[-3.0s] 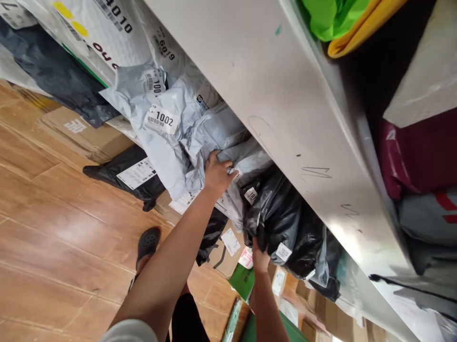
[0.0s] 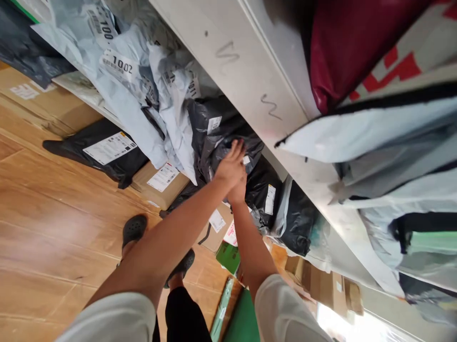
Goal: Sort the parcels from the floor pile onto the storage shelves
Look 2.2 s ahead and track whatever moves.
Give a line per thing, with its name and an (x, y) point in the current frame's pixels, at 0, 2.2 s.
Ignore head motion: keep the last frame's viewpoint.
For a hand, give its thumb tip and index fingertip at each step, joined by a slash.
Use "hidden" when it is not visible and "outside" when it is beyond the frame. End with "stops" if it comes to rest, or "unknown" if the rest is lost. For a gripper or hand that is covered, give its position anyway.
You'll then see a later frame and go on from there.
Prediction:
glossy black mailer: (263, 195) (275, 235)

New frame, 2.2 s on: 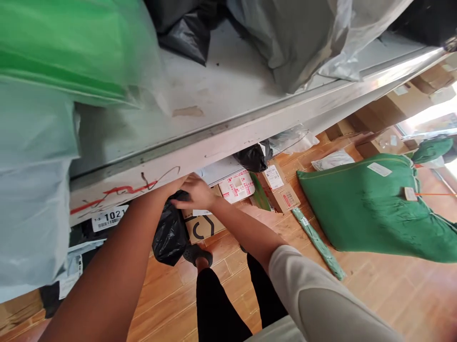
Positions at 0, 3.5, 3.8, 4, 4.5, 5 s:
glossy black mailer: (170, 231) (199, 179) stops

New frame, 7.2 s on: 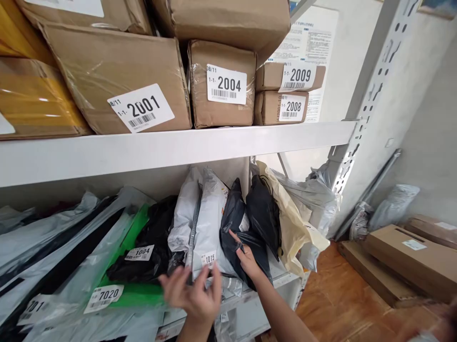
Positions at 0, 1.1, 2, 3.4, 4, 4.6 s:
white mailer labeled 1015: (211, 223) (204, 211) (186, 201) (236, 201) stops
dark gray mailer labeled 7016: (239, 237) (236, 235) (213, 225) (224, 242) (244, 264) (244, 264)
rounded black mailer: (263, 211) (263, 211) hidden (252, 210) (250, 221) (230, 203)
cream plastic mailer: (291, 226) (291, 226) (291, 226) (291, 226) (281, 206) (254, 219)
left hand: (214, 254)/(208, 247) (220, 245)/(224, 245) (215, 246)/(210, 239) (227, 190)/(226, 183) (242, 229)/(238, 212) (263, 219)/(264, 205)
right hand: (234, 245)/(224, 240) (232, 211)/(235, 200) unknown

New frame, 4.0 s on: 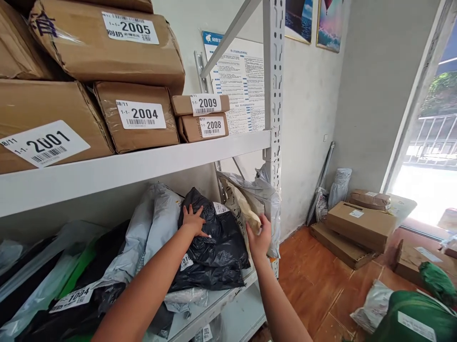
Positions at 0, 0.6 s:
rounded black mailer: (213, 231) (191, 218)
cream plastic mailer: (244, 209) (222, 227)
left hand: (209, 240)/(205, 225) (226, 225)/(227, 212)
right hand: (250, 225)/(259, 218) (210, 254)/(210, 252)

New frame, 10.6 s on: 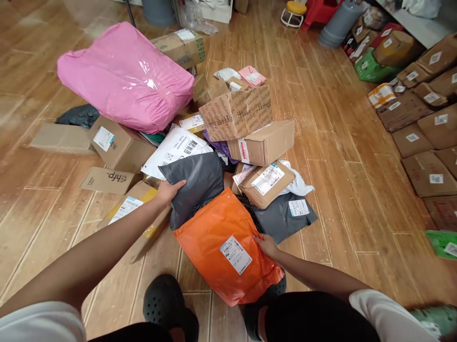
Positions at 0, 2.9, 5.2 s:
orange plastic mailer: (225, 247) (248, 248) (248, 248)
large white printed mailer: (175, 152) (179, 156) (230, 251)
right hand: (253, 235)/(253, 242) (255, 227)/(258, 225) (304, 179)/(302, 179)

